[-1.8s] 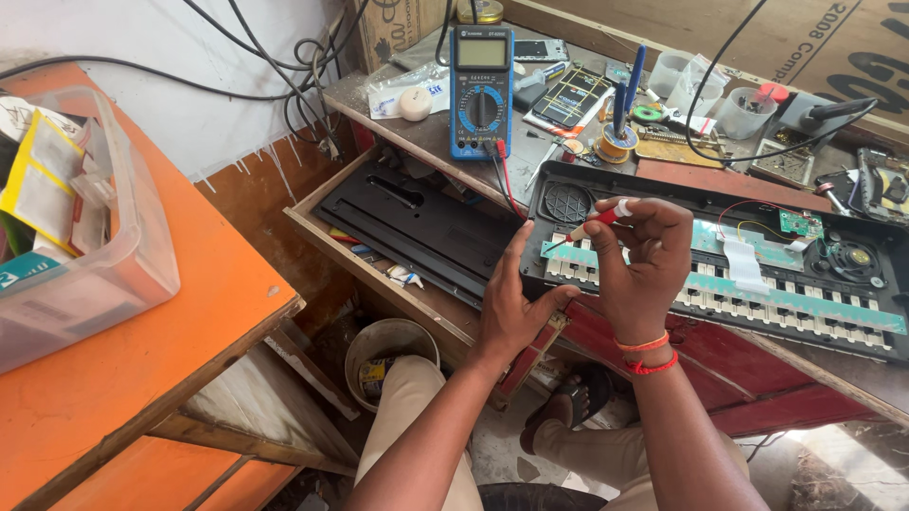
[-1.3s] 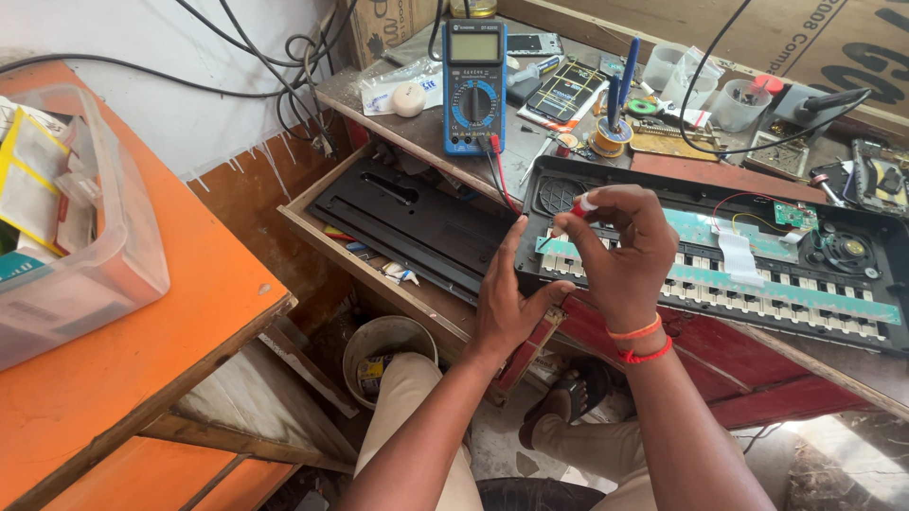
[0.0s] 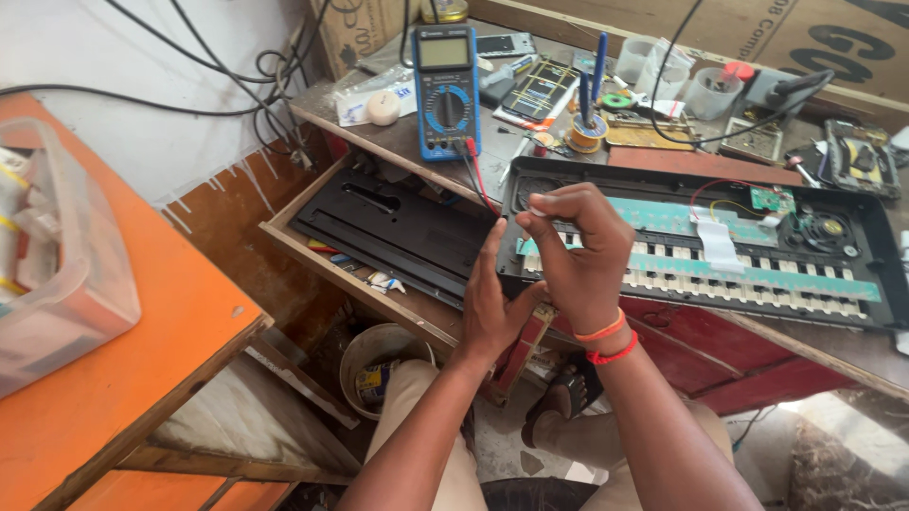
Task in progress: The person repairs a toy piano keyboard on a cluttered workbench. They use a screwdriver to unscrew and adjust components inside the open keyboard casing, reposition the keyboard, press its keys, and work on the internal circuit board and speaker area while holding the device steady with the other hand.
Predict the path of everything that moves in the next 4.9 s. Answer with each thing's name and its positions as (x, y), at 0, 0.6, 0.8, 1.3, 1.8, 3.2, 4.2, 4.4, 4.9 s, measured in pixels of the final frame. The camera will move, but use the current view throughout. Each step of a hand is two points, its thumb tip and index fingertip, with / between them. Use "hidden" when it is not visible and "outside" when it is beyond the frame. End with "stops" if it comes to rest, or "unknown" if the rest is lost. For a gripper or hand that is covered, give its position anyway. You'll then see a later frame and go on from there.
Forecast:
red-handled screwdriver: (537, 217) (492, 224) (491, 232) (531, 225) (546, 214) (539, 221) (892, 265) (895, 269) (869, 268)
left hand: (553, 286)/(497, 221) (526, 273)/(497, 230) (529, 274)/(501, 233) (551, 286)/(495, 222) (554, 290)/(494, 221) (515, 253)/(512, 242) (513, 245)/(502, 248) (510, 243)/(499, 246) (510, 240)/(496, 238)
right hand: (525, 214)/(540, 207) (505, 238)/(493, 228) (501, 238)/(494, 224) (527, 213)/(541, 206) (533, 221)/(559, 204) (543, 221)/(557, 206) outside outside (888, 274)/outside

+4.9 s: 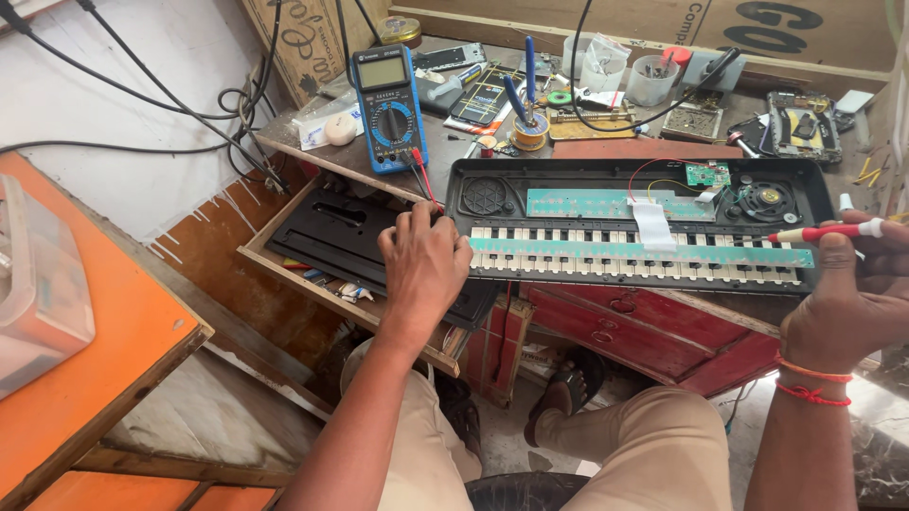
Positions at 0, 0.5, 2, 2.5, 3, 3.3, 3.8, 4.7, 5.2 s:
red-handled screwdriver: (807, 234) (805, 236) (856, 234) (844, 233) (838, 236) (838, 234) (887, 237) (860, 236) (855, 235)
long green circuit strip: (636, 251) (636, 251) (636, 251) (649, 252) (655, 246) (667, 230) (678, 193) (652, 157) (629, 166)
left hand: (464, 241)/(451, 240) (454, 232)/(444, 236) (483, 263)/(473, 238) (527, 260)/(528, 239) (526, 248)/(531, 233) (533, 214)/(530, 212) (529, 182)/(526, 179) (535, 140)/(529, 140) (460, 222)/(431, 191)
right hand: (825, 238)/(875, 227) (827, 238)/(880, 224) (898, 244)/(896, 240) (887, 233)/outside (884, 232)/outside (882, 234)/outside outside outside outside

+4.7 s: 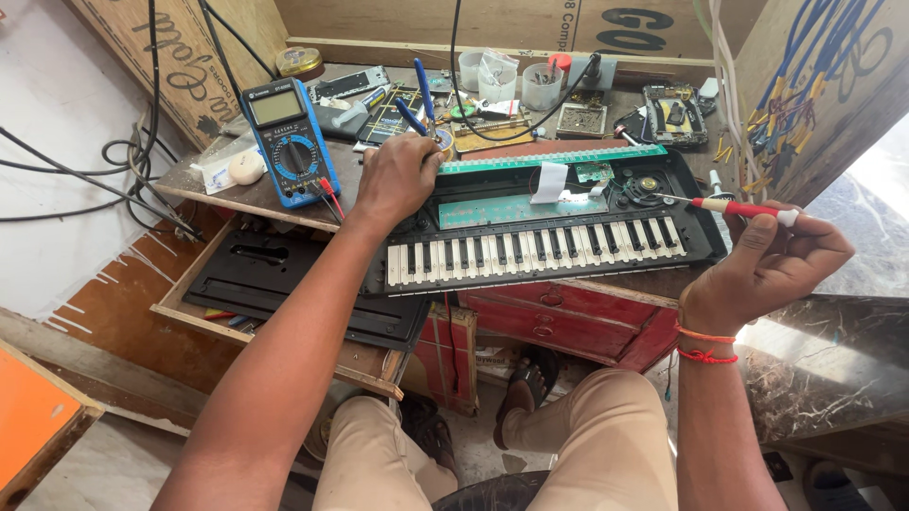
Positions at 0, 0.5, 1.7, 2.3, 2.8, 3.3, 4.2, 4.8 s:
red-handled screwdriver: (727, 207) (724, 207) (722, 184) (724, 184) (725, 186) (726, 187) (713, 185) (712, 186)
black toy piano keyboard: (545, 221) (545, 221) (527, 226) stops
long green circuit strip: (547, 159) (525, 171) stops
left hand: (440, 155)/(435, 157) (372, 248)/(340, 221) (388, 298)/(362, 255) stops
right hand: (771, 214)/(796, 222) (768, 211)/(791, 222) (759, 170)/(774, 161) (765, 166)/(776, 163) (764, 175)/(779, 166) (766, 176)/(781, 166) (729, 161)/(761, 158) (724, 164)/(764, 165)

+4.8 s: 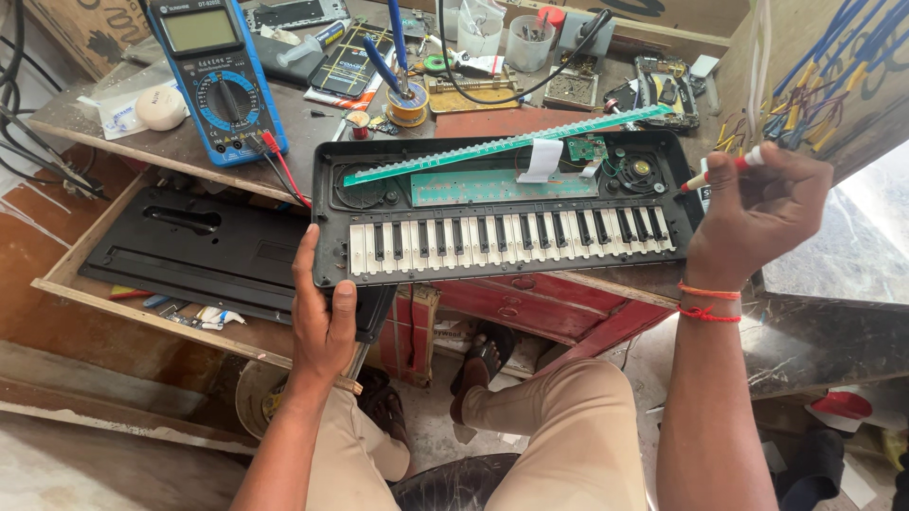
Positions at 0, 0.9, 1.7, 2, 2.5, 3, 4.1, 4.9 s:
black toy piano keyboard: (504, 207) (504, 206) (505, 205) (506, 205) (505, 205) (506, 206) (507, 206) (523, 210)
left hand: (346, 282)/(314, 228) (344, 283)/(313, 228) (345, 283)/(313, 229) (346, 282)/(313, 229) (345, 282)/(314, 229) (344, 282)/(313, 229) (345, 282)/(312, 229) (553, 224)/(551, 215)
right hand: (721, 153)/(763, 158) (726, 155)/(766, 152) (738, 155)/(760, 152) (742, 156)/(767, 149) (727, 161)/(763, 155) (733, 163)/(762, 154) (726, 158)/(766, 151) (721, 161)/(757, 149)

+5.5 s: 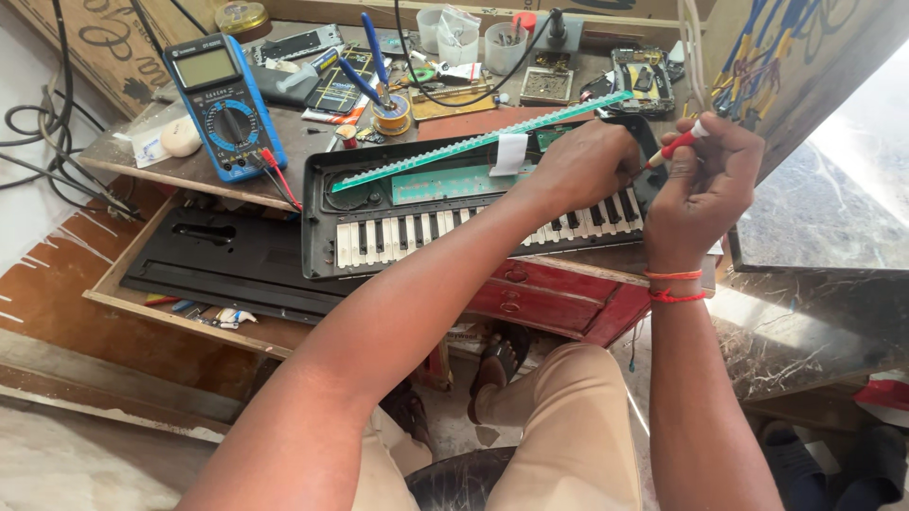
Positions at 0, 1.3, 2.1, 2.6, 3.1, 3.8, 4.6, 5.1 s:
red-handled screwdriver: (668, 150) (693, 156) (683, 158) (678, 160) (657, 154) (623, 146) (599, 158) (595, 161)
left hand: (623, 176)/(630, 174) (339, 224)/(338, 217) (303, 337)/(275, 304) (313, 337)/(284, 307) (296, 307)/(270, 295) (381, 268)/(322, 222) (385, 282)/(331, 240) (386, 280)/(332, 240)
right hand: (684, 146)/(703, 127) (711, 163)/(710, 145) unknown

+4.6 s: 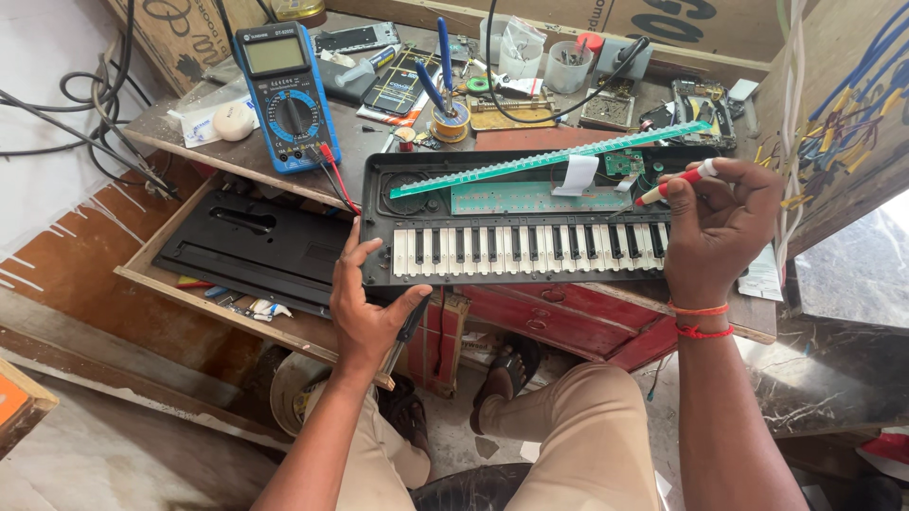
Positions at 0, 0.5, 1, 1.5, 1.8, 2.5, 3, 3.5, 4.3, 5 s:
red-handled screwdriver: (663, 190) (658, 193) (647, 197) (639, 185) (643, 182) (640, 183) (649, 183) (648, 187) stops
right hand: (673, 178)/(715, 173) (667, 181)/(710, 175) (651, 190)/(694, 186) (650, 167)/(680, 165) (648, 167)/(685, 164) (654, 155)/(674, 152) (667, 167)/(695, 155) (662, 168)/(694, 164) (655, 173)/(694, 175) (656, 185)/(689, 178)

